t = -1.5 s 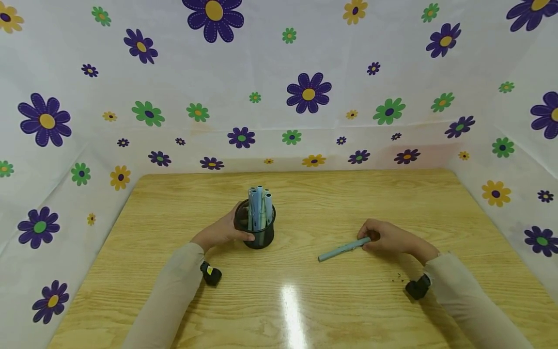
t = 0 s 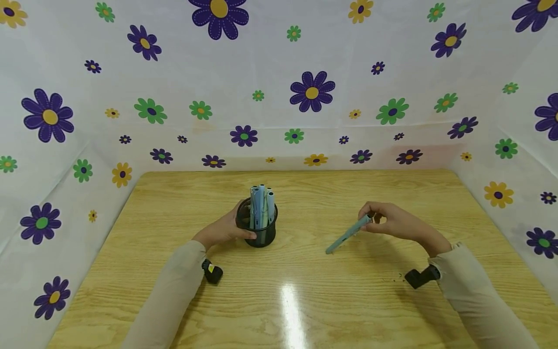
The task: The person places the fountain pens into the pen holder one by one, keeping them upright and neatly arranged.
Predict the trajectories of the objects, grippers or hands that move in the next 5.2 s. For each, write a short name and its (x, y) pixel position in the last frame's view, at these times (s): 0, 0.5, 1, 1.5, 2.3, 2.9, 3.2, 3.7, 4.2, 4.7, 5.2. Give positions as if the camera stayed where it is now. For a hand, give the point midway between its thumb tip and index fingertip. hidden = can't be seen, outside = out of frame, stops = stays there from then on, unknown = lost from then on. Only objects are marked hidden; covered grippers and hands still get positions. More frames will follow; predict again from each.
light blue-green fountain pen: (350, 233) (352, 223) (342, 206) (320, 195) (287, 184) (275, 193) (273, 197) (270, 204) (268, 212) stops
right hand: (360, 223) (358, 213) (348, 196) (326, 182) (293, 171) (279, 180) (276, 185) (273, 190) (270, 197) (270, 199) (275, 197)

